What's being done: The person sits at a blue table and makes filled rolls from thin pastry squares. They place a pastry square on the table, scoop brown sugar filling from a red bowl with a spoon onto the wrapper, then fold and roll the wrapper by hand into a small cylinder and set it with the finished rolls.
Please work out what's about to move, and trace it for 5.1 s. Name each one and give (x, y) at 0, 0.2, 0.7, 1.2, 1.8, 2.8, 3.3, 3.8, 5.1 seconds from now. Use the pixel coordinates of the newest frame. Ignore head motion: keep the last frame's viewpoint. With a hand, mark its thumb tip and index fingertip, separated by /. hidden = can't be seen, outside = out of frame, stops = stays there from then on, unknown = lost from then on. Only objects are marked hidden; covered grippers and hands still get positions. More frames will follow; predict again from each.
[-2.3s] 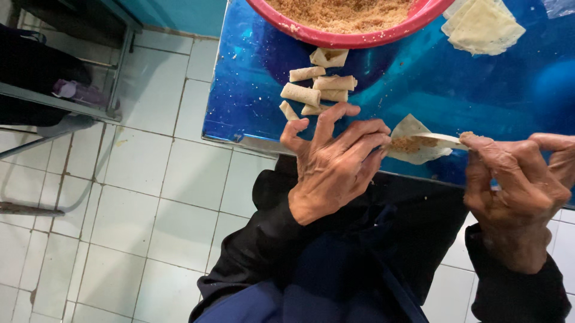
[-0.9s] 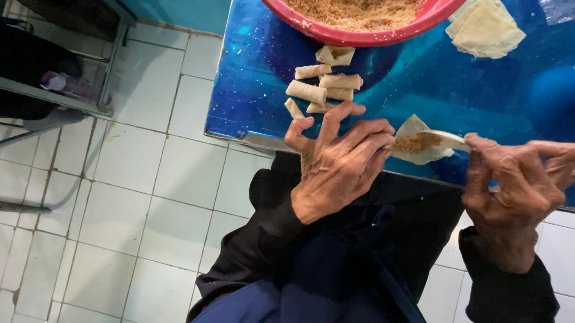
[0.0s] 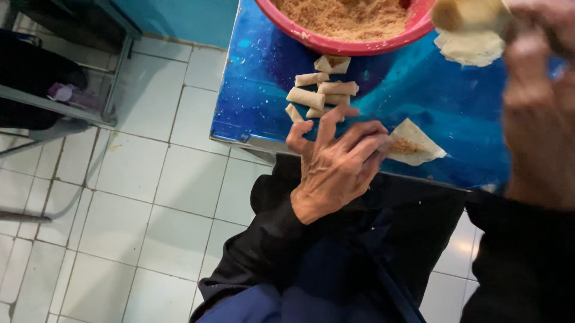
white plastic spoon: (485, 13) outside (384, 6) stops
pastry wrapper with filling: (411, 144) (408, 143) (412, 144) (411, 144) (407, 144) (407, 138) (405, 136) (407, 134) (401, 128)
left hand: (382, 154)/(383, 141) (377, 154)/(374, 141) (383, 153)/(388, 148) (395, 151)/(403, 140) (392, 160)/(393, 154) (394, 155)/(397, 142) (387, 148)/(399, 133) (395, 149)/(396, 140) (378, 130)/(391, 108)
right hand: (502, 78)/(512, 59) (431, 36)/(441, 13) (433, 161)/(449, 156) (423, 157)/(429, 148) (413, 157)/(415, 149) (413, 156)/(414, 144) (413, 143)/(413, 138) (406, 152)/(416, 139) (407, 145)/(406, 119)

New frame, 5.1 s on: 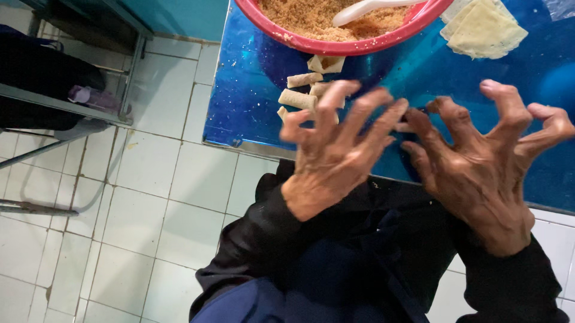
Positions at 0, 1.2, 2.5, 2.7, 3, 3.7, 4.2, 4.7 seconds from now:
pastry wrapper with filling: (403, 127) (330, 76) (335, 68) stops
loosely folded pastry roll: (326, 64) (326, 64) (380, 68) (424, 121) (426, 141) (434, 148) (437, 148) (430, 147)
left hand: (380, 129)/(392, 106) (328, 124)/(313, 63) (344, 122)/(316, 55) (345, 121)/(333, 90) (400, 143)/(408, 128) (407, 151)/(407, 140) (411, 151)/(409, 142) (406, 154)/(411, 133)
right hand: (414, 143)/(412, 116) (370, 93)/(377, 76) (403, 76)/(416, 67) (436, 129)/(449, 113) (434, 150)/(445, 139) (435, 163)/(453, 145) (432, 164)/(457, 141) (431, 168)/(441, 149)

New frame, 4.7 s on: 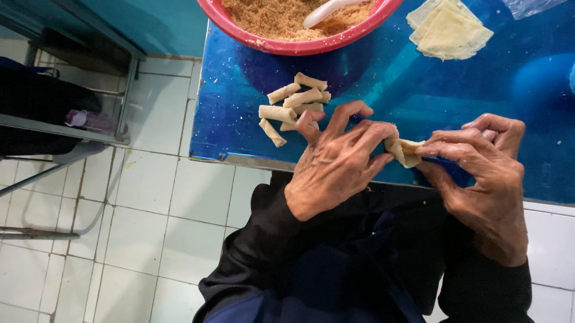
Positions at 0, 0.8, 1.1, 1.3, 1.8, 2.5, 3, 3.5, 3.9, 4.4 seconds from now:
loosely folded pastry roll: (405, 151) (407, 150) (405, 152) (407, 151) (406, 150) (404, 146) (402, 145) (404, 148) (403, 147) (447, 230)
left hand: (389, 157)/(391, 137) (390, 158)/(393, 147) (390, 156)/(391, 149) (388, 156)/(393, 149) (398, 145)/(404, 125) (396, 130)/(392, 126) (399, 130)/(394, 123) (391, 158)/(397, 144) (385, 155)/(398, 133) (392, 193)/(394, 135)
right hand: (415, 169)/(423, 150) (417, 157)/(427, 137) (419, 164)/(422, 145) (418, 161)/(426, 142) (413, 157)/(421, 144) (414, 160)/(418, 136) (400, 174)/(411, 149) (408, 149)/(416, 142) (401, 148)/(404, 140) (428, 234)/(433, 226)

